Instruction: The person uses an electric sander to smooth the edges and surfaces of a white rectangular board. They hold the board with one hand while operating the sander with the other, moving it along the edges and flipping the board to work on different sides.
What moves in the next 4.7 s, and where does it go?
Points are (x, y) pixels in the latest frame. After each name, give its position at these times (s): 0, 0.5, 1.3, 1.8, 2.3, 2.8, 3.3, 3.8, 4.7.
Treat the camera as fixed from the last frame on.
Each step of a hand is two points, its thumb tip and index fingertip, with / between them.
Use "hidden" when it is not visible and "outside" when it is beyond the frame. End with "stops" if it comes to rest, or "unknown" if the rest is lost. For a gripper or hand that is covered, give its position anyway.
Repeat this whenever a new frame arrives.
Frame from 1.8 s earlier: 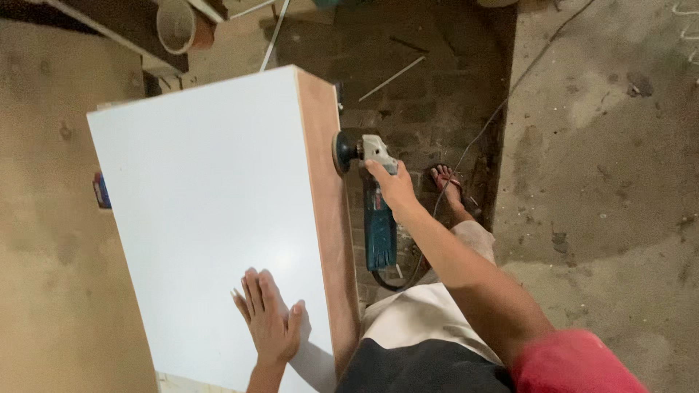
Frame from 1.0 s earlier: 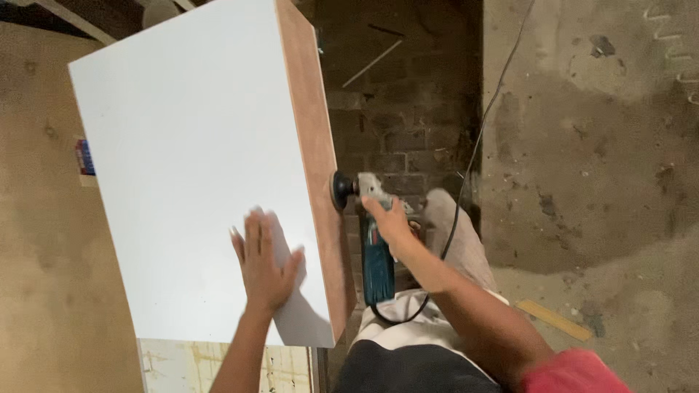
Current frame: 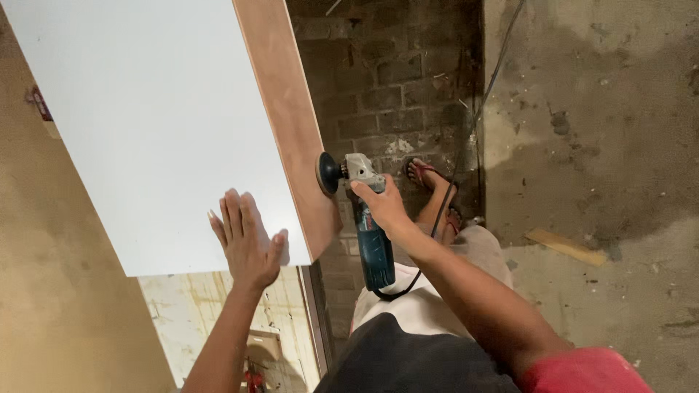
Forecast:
teal and silver electric disc sander: (370, 218) (381, 268) (374, 273) (370, 277) (373, 282) (366, 254) (363, 248) (360, 222) (347, 169)
white laminated plywood box: (180, 115) (185, 144) (177, 144) (175, 149) (178, 147) (172, 132) (167, 123) (174, 117) (172, 114)
left hand: (289, 240)/(248, 202) (283, 233)/(244, 198) (278, 230)/(245, 196) (278, 231)/(245, 197) (279, 231)/(247, 198) (282, 230)/(249, 196) (273, 218)/(244, 184) (244, 127)/(217, 91) (241, 132)/(222, 97)
right hand: (351, 186)/(387, 181) (363, 247)/(393, 229) (357, 264)/(373, 238) (350, 271)/(370, 237) (349, 283)/(368, 242) (344, 247)/(363, 214) (346, 253)/(364, 211) (342, 230)/(358, 188) (326, 178)/(343, 143)

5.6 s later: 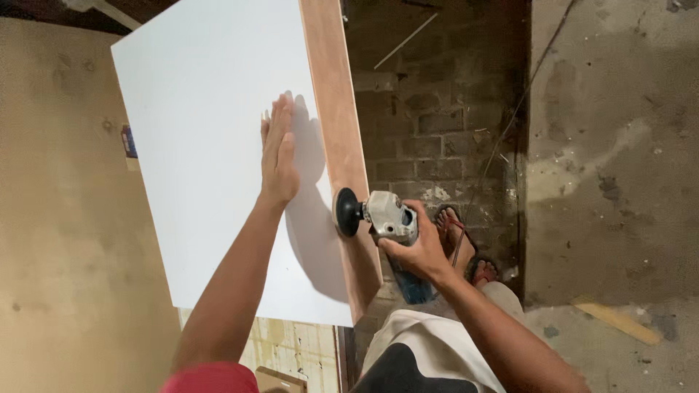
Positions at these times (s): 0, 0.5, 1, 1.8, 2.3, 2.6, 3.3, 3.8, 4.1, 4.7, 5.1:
teal and silver electric disc sander: (398, 240) (391, 188) (388, 185) (374, 119) (364, 58) (353, 27) (370, 58) (380, 103) (395, 180) (413, 294) (417, 327)
white laminated plywood box: (240, 164) (239, 154) (237, 146) (235, 145) (232, 138) (229, 143) (228, 141) (224, 133) (229, 136) (248, 186) (252, 198)
left hand: (291, 141)/(292, 107) (268, 160)/(256, 127) (350, 259)/(309, 231) (349, 249)/(310, 216) (339, 213)/(310, 188) (338, 217)/(311, 195) (336, 220)/(309, 197) (336, 215)/(309, 189) (321, 214)/(305, 184) (316, 208)/(310, 175) (310, 206)/(305, 175)
right hand: (379, 247)/(400, 208) (372, 194)/(391, 160) (374, 198)/(386, 163) (361, 127)/(375, 95) (342, 55)/(359, 31) (333, 11)/outside (350, 29)/(368, 34) (365, 67)/(388, 76) (380, 147)/(405, 149) (394, 269)/(423, 254) (405, 308)/(419, 290)

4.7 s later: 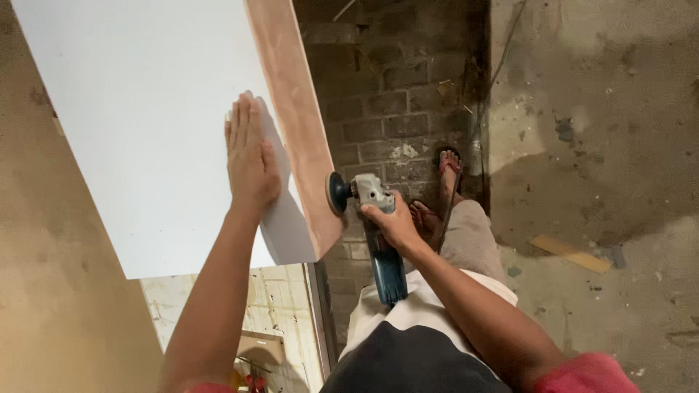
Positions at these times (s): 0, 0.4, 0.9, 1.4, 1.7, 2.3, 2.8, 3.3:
teal and silver electric disc sander: (380, 235) (386, 268) (378, 274) (435, 234) (470, 211) (460, 25) outside outside
white laminated plywood box: (186, 120) (191, 130) (185, 135) (153, 156) (146, 181) (118, 146) (164, 126) (170, 123)
left hand: (269, 145)/(258, 107) (260, 141)/(251, 104) (262, 141)/(252, 105) (322, 262)/(295, 234) (295, 291)/(272, 275) (259, 273)/(249, 269) (213, 271)/(224, 253) (197, 263)/(234, 250)
right hand: (359, 209)/(389, 196) (373, 249)/(387, 233) (364, 281)/(375, 243) (407, 211)/(463, 187) (459, 189)/(501, 160) outside outside outside

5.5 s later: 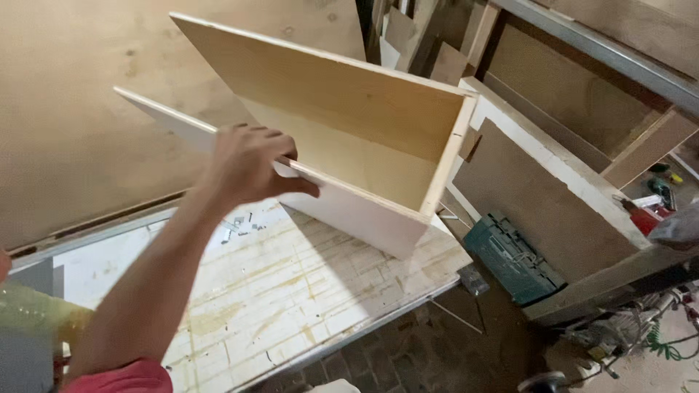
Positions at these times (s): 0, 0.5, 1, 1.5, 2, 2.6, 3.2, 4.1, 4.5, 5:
teal and silver electric disc sander: hidden hidden (568, 301) (641, 67) (561, 73) (329, 133) (297, 143) (611, 73) (649, 59) (662, 53)
white laminated plywood box: (322, 147) (309, 156) (311, 186) (298, 196) (295, 190) (295, 208) (288, 217) (282, 191) (279, 187) (279, 183)
left hand: (318, 193)/(297, 164) (400, 158)/(356, 133) (405, 129)/(375, 120) (253, 194)/(248, 183) (187, 258)/(182, 263) (196, 246)/(195, 255) (201, 247)/(197, 258) (160, 260)/(163, 280) (152, 261)/(158, 271) (155, 261)/(162, 239)

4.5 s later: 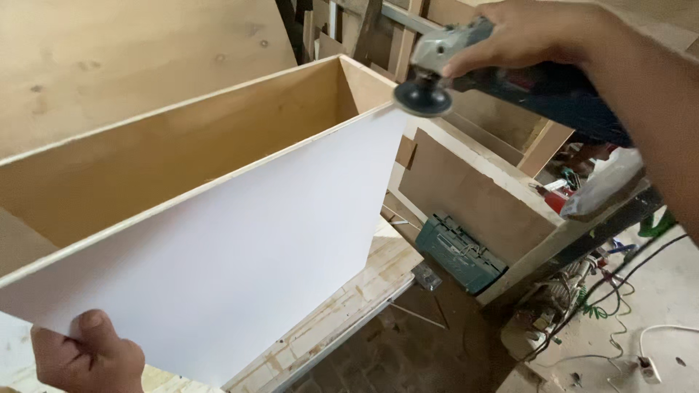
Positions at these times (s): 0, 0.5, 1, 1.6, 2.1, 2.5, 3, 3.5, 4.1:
teal and silver electric disc sander: (519, 79) (528, 74) (514, 79) (516, 76) (413, 103) (264, 145) (191, 192) outside outside
white laminated plywood box: (224, 218) (223, 214) (228, 216) (223, 221) (240, 231) (245, 236) (234, 255) (263, 217) (244, 212)
left hand: (81, 318)/(89, 328) (84, 317)/(91, 291) (86, 323)/(96, 299) (89, 336)/(88, 313) (106, 316)/(98, 344) (142, 292)/(142, 308) (117, 295)/(136, 295) (123, 206)/(128, 199) (113, 253)/(139, 227)
right hand: (445, 78)/(473, 51) (459, 77)/(487, 44) (445, 85)/(469, 42) (450, 77)/(472, 39) (342, 123)/(350, 68) (176, 188)/(189, 106) (64, 245)/(109, 144) (522, 392)/(545, 322) outside

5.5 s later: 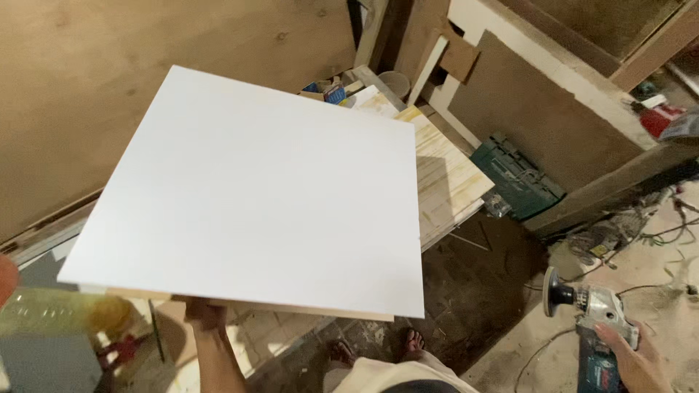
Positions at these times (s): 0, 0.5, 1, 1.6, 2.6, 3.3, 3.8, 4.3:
teal and silver electric disc sander: (598, 344) (616, 350) (596, 383) outside (562, 337) (562, 320) (520, 377) outside
white laminated plywood box: (268, 191) (254, 196) (261, 176) (293, 172) (328, 195) (352, 220) (337, 220) (332, 228)
left hand: (211, 287)/(210, 287) (221, 289)/(229, 278) (202, 237)/(209, 220) (233, 243)/(231, 237) (352, 298)/(342, 303) (420, 328)/(411, 309) (411, 359)/(402, 358) (341, 366)/(385, 337)
right hand: (596, 324)/(618, 329) (598, 347)/(627, 316) (601, 352)/(609, 354) (585, 366)/(585, 366) (567, 306)/(573, 307) (552, 291)/(561, 286) (517, 349)/(528, 338) outside

